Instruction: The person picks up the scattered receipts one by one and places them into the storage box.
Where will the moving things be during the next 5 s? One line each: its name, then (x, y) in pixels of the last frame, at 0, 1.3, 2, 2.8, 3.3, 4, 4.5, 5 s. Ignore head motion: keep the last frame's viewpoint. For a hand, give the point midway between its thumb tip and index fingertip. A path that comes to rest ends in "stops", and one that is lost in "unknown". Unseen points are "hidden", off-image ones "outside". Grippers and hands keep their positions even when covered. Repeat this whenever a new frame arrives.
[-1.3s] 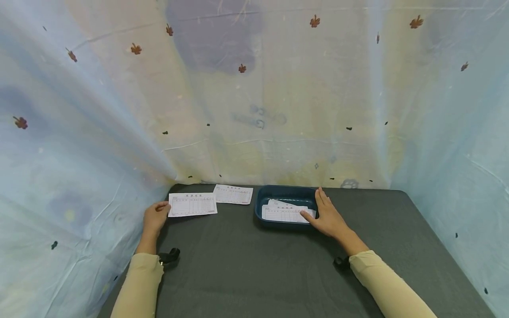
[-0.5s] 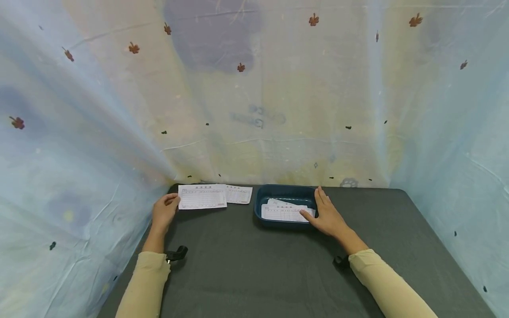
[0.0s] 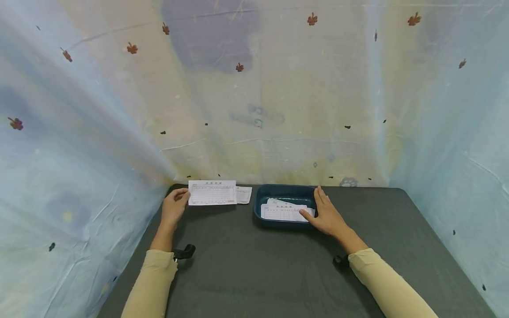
white printed receipt: (212, 193) (233, 184) (253, 192) (270, 197) (279, 198) (284, 203) (283, 205) (286, 213)
left hand: (184, 192) (205, 183) (228, 186) (247, 190) (257, 191) (264, 195) (262, 196) (250, 192)

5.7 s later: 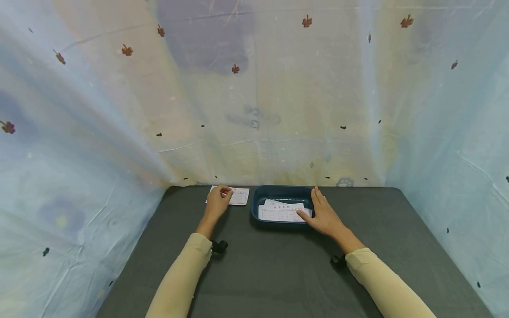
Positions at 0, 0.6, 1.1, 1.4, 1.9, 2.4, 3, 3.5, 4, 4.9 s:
white printed receipt: (235, 196) (235, 196) (231, 194) (230, 195) (230, 196) (230, 196) (231, 197) (229, 196) (227, 194) (231, 180)
left hand: (228, 192) (217, 192) (211, 196) (210, 197) (209, 197) (208, 198) (206, 199) (203, 197) (201, 193) (205, 183)

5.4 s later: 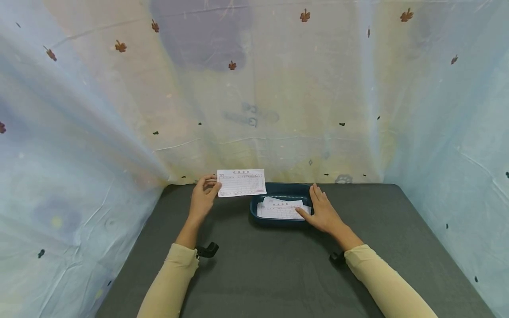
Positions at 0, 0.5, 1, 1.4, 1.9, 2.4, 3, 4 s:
white printed receipt: (241, 182) (255, 187) (265, 194) (272, 196) (278, 199) (281, 202) (282, 205) (282, 211)
left hand: (215, 180) (230, 184) (242, 189) (249, 190) (258, 193) (262, 196) (259, 198) (237, 200)

